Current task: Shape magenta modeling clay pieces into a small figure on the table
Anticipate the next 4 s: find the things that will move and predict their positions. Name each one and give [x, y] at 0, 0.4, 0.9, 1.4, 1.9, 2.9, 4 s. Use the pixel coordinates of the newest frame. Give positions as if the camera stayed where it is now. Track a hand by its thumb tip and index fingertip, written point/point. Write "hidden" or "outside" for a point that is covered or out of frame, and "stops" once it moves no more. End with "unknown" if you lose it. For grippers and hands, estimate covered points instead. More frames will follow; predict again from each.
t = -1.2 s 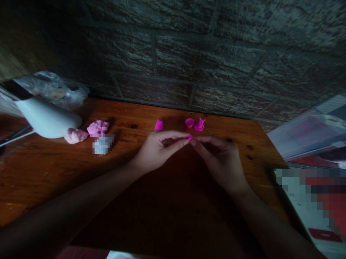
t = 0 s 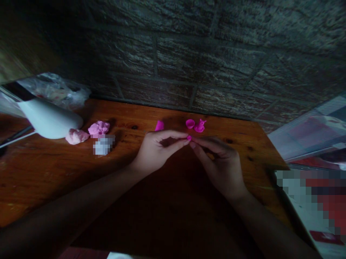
small magenta clay piece: [189, 138] [192, 141] [194, 141] [190, 147] [188, 159] stops
magenta clay lump: [159, 126] [159, 126] [159, 126] [172, 129] [181, 133] [184, 143] hidden
left hand: [189, 142]/[190, 138] [190, 145]/[192, 140] [169, 128]/[166, 119] [171, 139]/[174, 127] [183, 143]/[186, 129] [187, 150]/[191, 139] [183, 145]/[183, 135]
right hand: [192, 146]/[186, 140] [191, 148]/[188, 137] [193, 145]/[192, 141] [189, 148]/[188, 146] [192, 152]/[191, 147] [193, 149]/[189, 144] [207, 138]/[207, 131]

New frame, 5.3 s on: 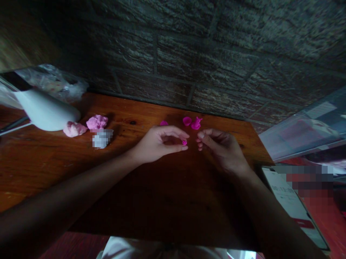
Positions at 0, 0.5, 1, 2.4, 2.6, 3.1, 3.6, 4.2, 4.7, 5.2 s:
small magenta clay piece: [184, 142] [185, 141] [186, 139] [183, 135] [183, 135] [182, 134] [182, 134] [181, 134] [182, 134] [184, 136]
left hand: [188, 150]/[188, 140] [187, 148]/[188, 139] [187, 146]/[188, 136] [186, 141]/[185, 134] [186, 141]/[185, 134] [186, 140]/[184, 133] [184, 139]/[183, 133] [185, 139]/[183, 133] [185, 140]/[184, 134] [186, 141]/[185, 135]
right hand: [197, 134]/[196, 139] [196, 138]/[198, 137] [195, 138]/[192, 131] [196, 137]/[194, 137] [195, 138]/[193, 139] [200, 133]/[198, 136] [197, 137]/[196, 131] [197, 138]/[196, 132] [195, 136]/[194, 133] [190, 136]/[190, 134]

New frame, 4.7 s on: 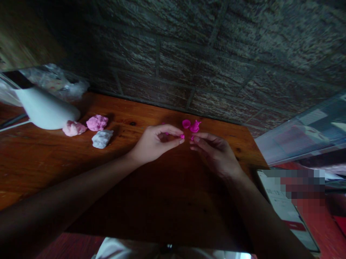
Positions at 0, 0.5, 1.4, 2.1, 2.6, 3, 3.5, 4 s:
right hand: [194, 139]/[193, 136] [189, 139]/[190, 137] [188, 142]/[186, 138] [187, 142]/[187, 138] [186, 142]/[186, 139] [187, 142]/[186, 141] [190, 140]/[189, 136] [188, 142]/[189, 138]

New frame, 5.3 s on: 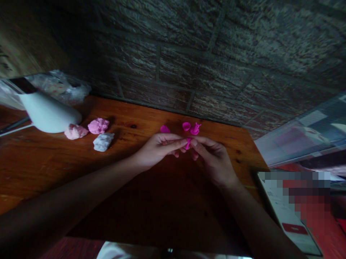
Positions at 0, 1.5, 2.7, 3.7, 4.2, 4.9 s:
left hand: [189, 144]/[191, 148] [189, 149]/[190, 153] [191, 147]/[190, 152] [189, 152]/[188, 147] stops
right hand: [190, 143]/[187, 140] [190, 154]/[189, 145] [191, 144]/[186, 146] [185, 152]/[186, 142] [185, 154]/[187, 143] [190, 148]/[188, 141]

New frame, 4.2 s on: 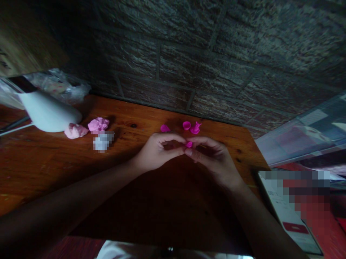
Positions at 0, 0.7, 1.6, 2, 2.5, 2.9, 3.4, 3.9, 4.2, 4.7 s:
left hand: [189, 150]/[189, 146] [190, 150]/[190, 148] [190, 149]/[188, 141] [189, 146]/[189, 142] [189, 145]/[189, 142] [188, 141]/[188, 142] [190, 148]/[189, 142] [191, 146]/[192, 145] stops
right hand: [186, 153]/[188, 141] [190, 146]/[189, 140] [191, 144]/[189, 141] [191, 144]/[188, 141] [188, 148]/[189, 139] [189, 148]/[189, 142] [187, 148]/[190, 140] [191, 146]/[189, 139] stops

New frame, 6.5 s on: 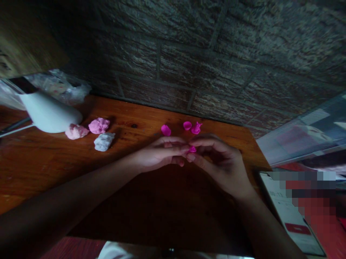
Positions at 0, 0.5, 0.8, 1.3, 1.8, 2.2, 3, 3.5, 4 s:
small magenta clay piece: [192, 150] [195, 143] [194, 140] [199, 121] [188, 118] [185, 122] hidden hidden hidden
left hand: [190, 150]/[192, 152] [192, 151]/[193, 145] [191, 145]/[192, 143] [195, 169]/[195, 168] [193, 168]/[194, 169] stops
right hand: [189, 157]/[190, 146] [192, 150]/[194, 138] [196, 146]/[198, 133] [201, 124]/[198, 121] [189, 120]/[184, 121] [187, 123]/[183, 125] [197, 122]/[194, 120] [190, 125]/[185, 127] [191, 127]/[185, 130]

